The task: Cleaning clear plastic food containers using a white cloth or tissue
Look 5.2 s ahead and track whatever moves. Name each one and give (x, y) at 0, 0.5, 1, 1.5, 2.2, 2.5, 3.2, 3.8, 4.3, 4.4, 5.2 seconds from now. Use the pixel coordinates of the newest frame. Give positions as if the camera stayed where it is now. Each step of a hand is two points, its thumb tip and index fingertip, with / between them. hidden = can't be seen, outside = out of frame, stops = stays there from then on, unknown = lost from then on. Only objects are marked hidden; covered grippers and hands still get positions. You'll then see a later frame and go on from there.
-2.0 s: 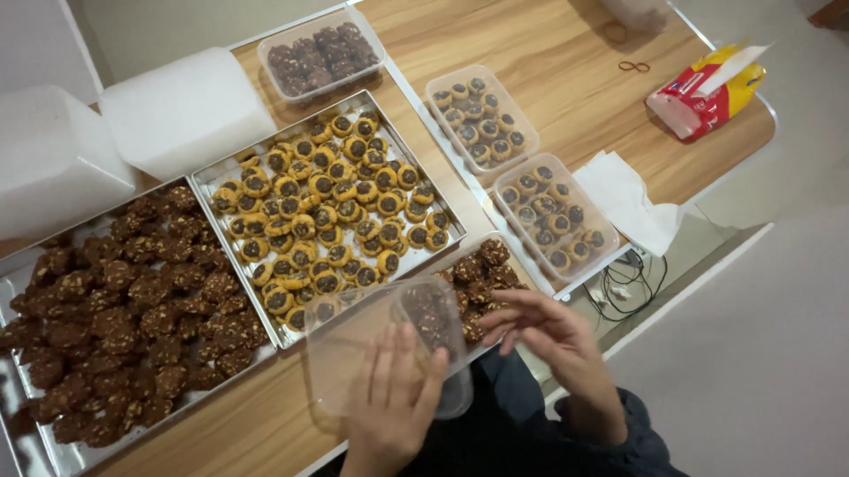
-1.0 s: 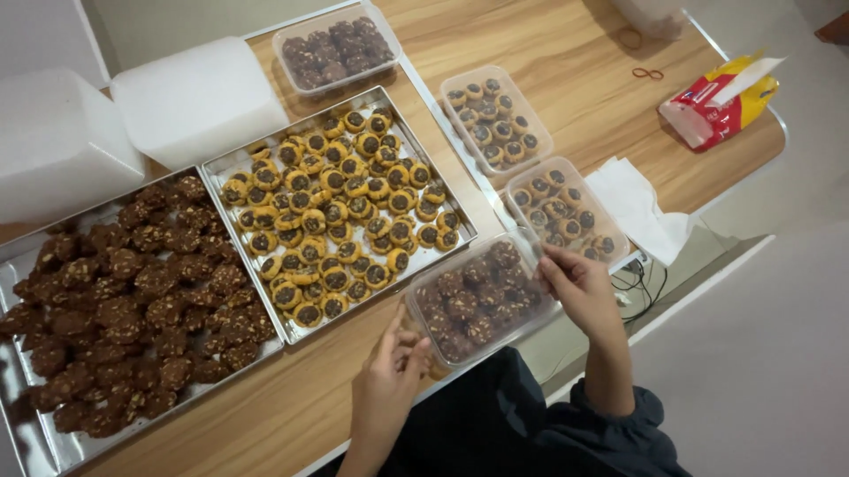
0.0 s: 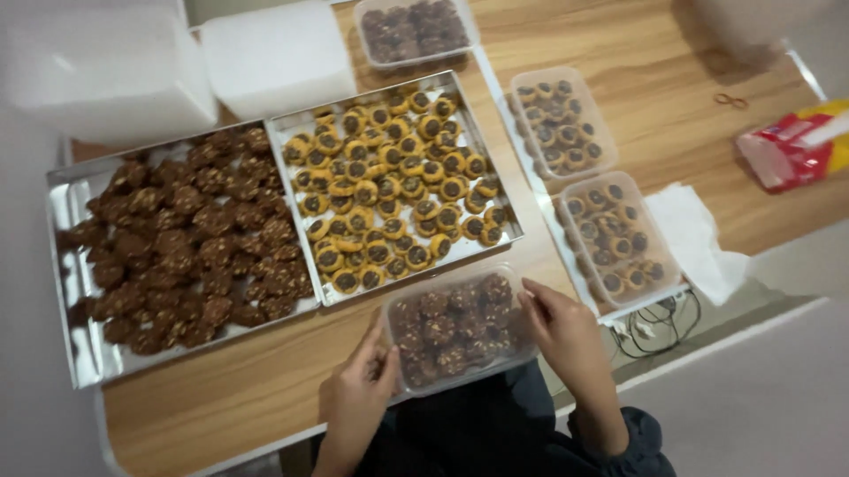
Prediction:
clear plastic lid: (459, 327) (440, 334) (445, 335) (442, 333) (439, 333) (442, 334) (447, 331) (447, 327) (445, 332) (441, 331) (432, 334)
clear container of chocolate nut cookies: (458, 330) (438, 337) (444, 337) (440, 335) (435, 333) (438, 333) (444, 329) (443, 328) (442, 335) (439, 334) (430, 338)
left hand: (393, 352)/(377, 315) (430, 393)/(390, 299) (434, 410)/(403, 297) (427, 404)/(402, 290) (432, 399)/(406, 287) (433, 403)/(410, 289) (449, 398)/(413, 287) (445, 396)/(409, 284) (426, 350)/(401, 287) (411, 344)/(390, 291) (373, 362)/(359, 339)
right hand: (521, 300)/(521, 283) (496, 381)/(478, 270) (497, 387)/(467, 274) (494, 385)/(465, 271) (474, 390)/(450, 276) (476, 389)/(452, 276) (476, 388)/(453, 276) (488, 386)/(458, 274) (490, 381)/(465, 268) (492, 374)/(476, 266) (501, 330)/(486, 316)

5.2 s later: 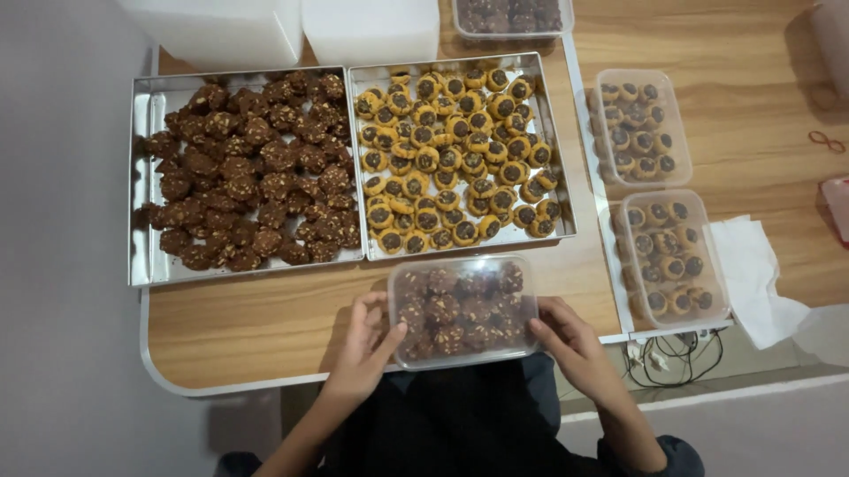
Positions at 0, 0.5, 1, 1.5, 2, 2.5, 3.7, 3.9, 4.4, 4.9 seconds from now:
clear plastic lid: (463, 311) (463, 265) (469, 243) (526, 169) (620, 88) outside (629, 18) (628, 16) (643, 3) (643, 3)
clear container of chocolate nut cookies: (463, 314) (463, 268) (469, 245) (525, 174) (615, 93) outside (628, 22) (626, 21) (641, 8) (641, 8)
left hand: (400, 325)/(390, 301) (395, 290)/(368, 227) (404, 268)/(381, 200) (458, 190)/(442, 107) (575, 40)/outside outside (626, 27)/(615, 16) (625, 36)/(615, 32) (479, 52)/(475, 52) (305, 244)/(304, 240)
right hand: (534, 322)/(520, 305) (529, 292)/(552, 231) (540, 268)/(561, 211) (588, 200)/(580, 167) (686, 89)/(663, 99) (721, 7)/(704, 20) (669, 40)/(667, 50) (668, 43)/(664, 51) outside (444, 158)/(431, 156)

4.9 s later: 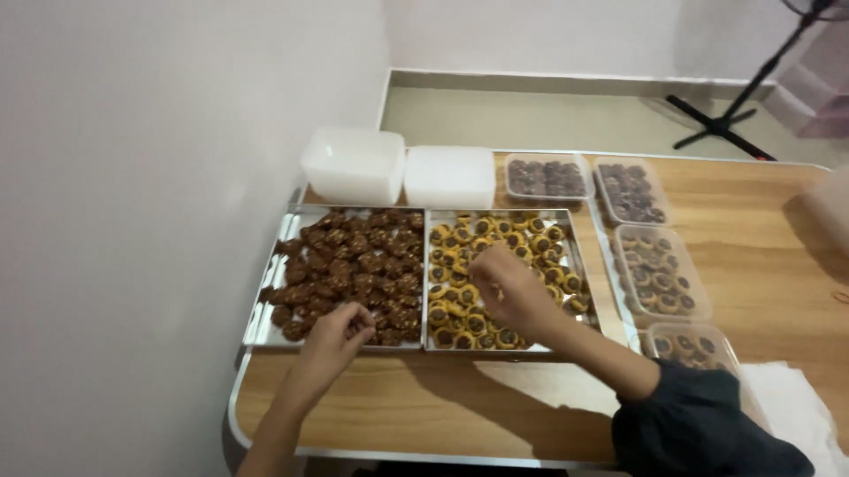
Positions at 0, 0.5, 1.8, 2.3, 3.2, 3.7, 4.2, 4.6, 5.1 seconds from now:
empty clear plastic container: hidden hidden (355, 161) (355, 153) (441, 262) (470, 379) (473, 406) stops
left hand: (372, 331)/(372, 328) (302, 206)/(301, 204) (309, 178)/(314, 178) (304, 165)/(309, 163) (380, 294)/(382, 292) (407, 426)/(413, 420) (416, 452)/(414, 447) (417, 452)/(417, 447) (427, 451)/(420, 445)
right hand: (481, 278)/(472, 274) (422, 220)/(423, 218) (376, 188)/(380, 183) (380, 174)/(378, 166) (494, 315)/(491, 305) (530, 443)/(527, 432) (533, 462)/(531, 455) stops

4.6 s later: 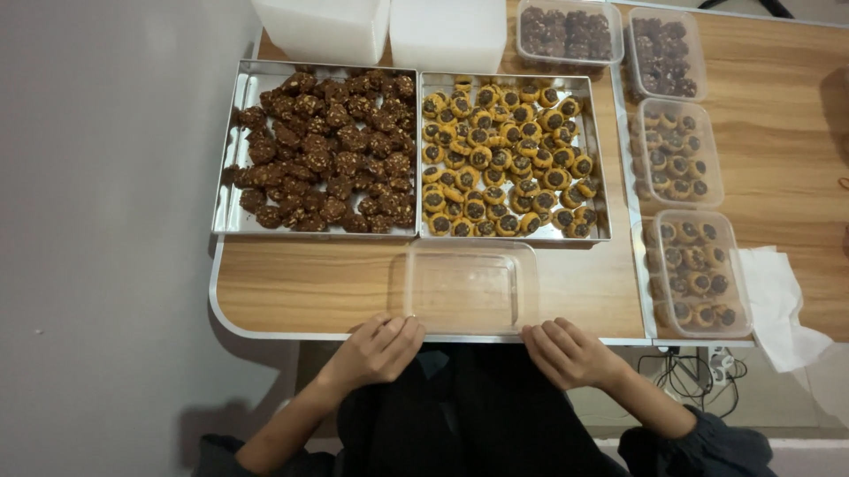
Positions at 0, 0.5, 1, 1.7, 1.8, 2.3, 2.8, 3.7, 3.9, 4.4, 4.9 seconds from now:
left hand: (418, 333)/(418, 328) (428, 332)/(420, 326) (402, 327)/(409, 310) (393, 60)/(403, 56) (392, 51)/(402, 47) (395, 41)/(404, 45) (400, 37)/(410, 38) (393, 42)/(408, 29) (390, 41)/(408, 26) (392, 48)/(413, 27) (395, 34)/(413, 27)
right hand: (526, 336)/(525, 331) (527, 335)/(525, 330) (529, 339)/(527, 320) (517, 70)/(512, 75) (513, 52)/(512, 56) (482, 45)/(490, 43) (489, 35)/(489, 33) (496, 36)/(491, 31) (500, 41)/(492, 29) (467, 58)/(483, 37) (471, 54)/(487, 42)

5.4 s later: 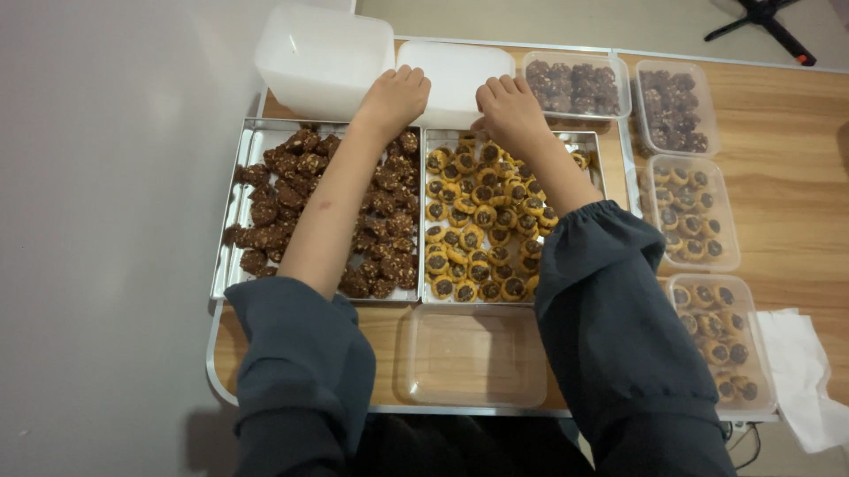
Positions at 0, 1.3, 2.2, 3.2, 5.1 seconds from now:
empty clear plastic container: (476, 356) (476, 356) (476, 356) (473, 362) (526, 369)
clear plastic lid: (455, 74) (465, 57) (325, 406) (382, 395) (382, 395)
white tissue: (799, 378) (799, 378) (799, 378) (799, 378) (630, 369)
left hand: (395, 99)/(415, 93) (398, 98)/(405, 85) (242, 347)/(246, 345) unknown
right hand: (473, 122)/(487, 108) (522, 88)/(510, 101) (641, 460)/(633, 429) (557, 391)/(544, 373) (582, 404)/(621, 379)

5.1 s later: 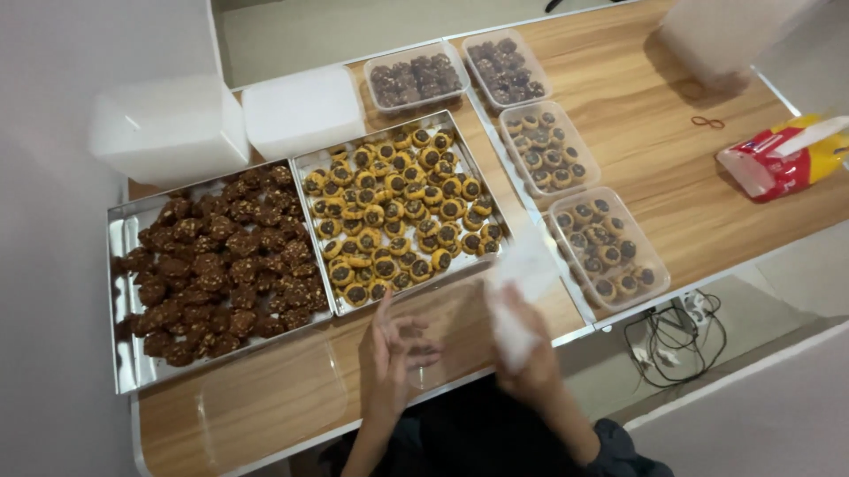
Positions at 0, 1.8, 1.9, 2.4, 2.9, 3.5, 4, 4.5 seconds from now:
empty clear plastic container: (444, 331) (448, 304) (456, 312) (436, 306) (460, 322) (439, 321) (411, 312) (448, 339)
white tissue: (519, 291) (544, 287) (509, 297) (427, 350) (498, 295) (494, 323) (500, 338) (481, 297)
left hand: (399, 331)/(385, 289) (408, 356)/(382, 323) (423, 364)/(400, 330) (410, 374)/(400, 341) (431, 376)/(414, 357) (414, 380)/(403, 375) (377, 379)/(355, 370) (436, 398)/(411, 396)
right hand: (501, 341)/(524, 305) (567, 338)/(577, 316) (524, 328)/(520, 303) (443, 390)/(412, 369) (490, 338)/(483, 310) (507, 342)/(501, 328) (538, 326)/(530, 312) (447, 346)/(461, 311)

